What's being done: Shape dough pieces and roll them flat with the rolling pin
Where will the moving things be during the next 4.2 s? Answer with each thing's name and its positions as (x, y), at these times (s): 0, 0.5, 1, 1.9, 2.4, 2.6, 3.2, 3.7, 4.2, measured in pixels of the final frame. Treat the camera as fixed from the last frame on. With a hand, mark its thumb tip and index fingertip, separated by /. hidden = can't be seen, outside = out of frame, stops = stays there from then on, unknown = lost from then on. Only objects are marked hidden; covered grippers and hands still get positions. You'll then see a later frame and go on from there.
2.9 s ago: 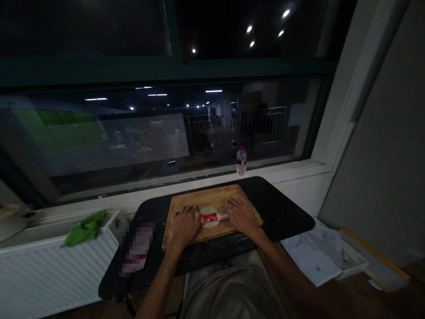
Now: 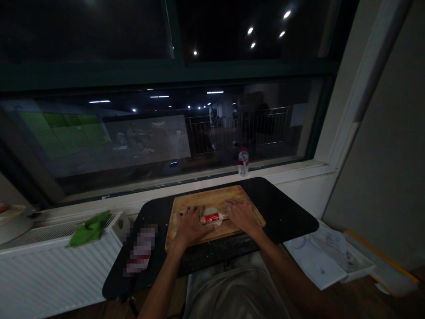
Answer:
left hand: (213, 224)/(203, 207) (202, 214)/(204, 208) (202, 218)/(204, 214) (201, 210)/(203, 202) (203, 210)/(206, 203) (208, 210)/(212, 203) (209, 219)/(209, 213) (201, 209)/(204, 208) (199, 212)/(203, 204)
right hand: (227, 204)/(226, 205) (228, 206)/(228, 208) (231, 216)/(228, 209) (229, 208)/(227, 206) (224, 219)/(223, 211) (225, 221)/(221, 212) (224, 218)/(220, 209) (220, 210)/(219, 209) (223, 210)/(222, 202)

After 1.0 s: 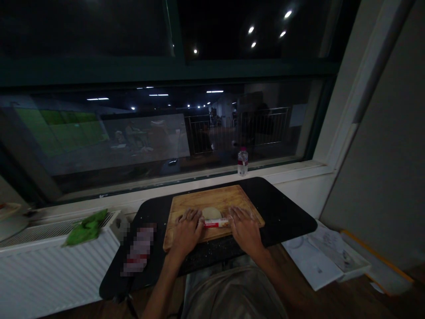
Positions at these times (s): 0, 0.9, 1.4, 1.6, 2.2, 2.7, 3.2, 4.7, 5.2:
wooden rolling pin with red and white label: (214, 223) (212, 218) (213, 218) (214, 216) (212, 214) (211, 216) (210, 218) (209, 228) (209, 225)
left hand: (201, 217)/(202, 213) (200, 210)/(202, 202) (202, 209)/(205, 202) (207, 209)/(211, 202) (207, 218)/(208, 213) (200, 208)/(203, 207) (198, 211)/(202, 204) (195, 219)/(198, 217) (194, 220)/(195, 212)
right hand: (230, 215)/(227, 208) (228, 207)/(226, 205) (223, 218)/(222, 210) (224, 220)/(220, 212) (223, 217)/(219, 208) (219, 209)/(218, 208) (222, 209)/(221, 201) (223, 225)/(219, 214) (221, 216)/(219, 210)

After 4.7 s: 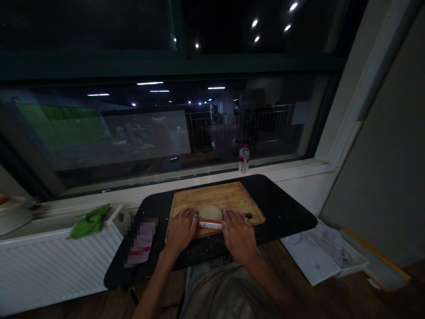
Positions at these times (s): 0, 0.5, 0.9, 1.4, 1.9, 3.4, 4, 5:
wooden rolling pin with red and white label: (211, 224) (210, 221) (211, 215) (211, 209) (210, 205) (209, 213) (210, 218) (211, 217)
left hand: (196, 215)/(199, 213) (195, 216)/(197, 208) (196, 210)/(197, 202) (197, 205)/(195, 197) unknown
right hand: (224, 221)/(221, 211) (222, 212)/(220, 206) (219, 200)/(217, 196) (215, 196)/(216, 189) (218, 184)/(219, 187) (220, 197)/(221, 200) (223, 207)/(223, 209) (213, 217)/(215, 201)

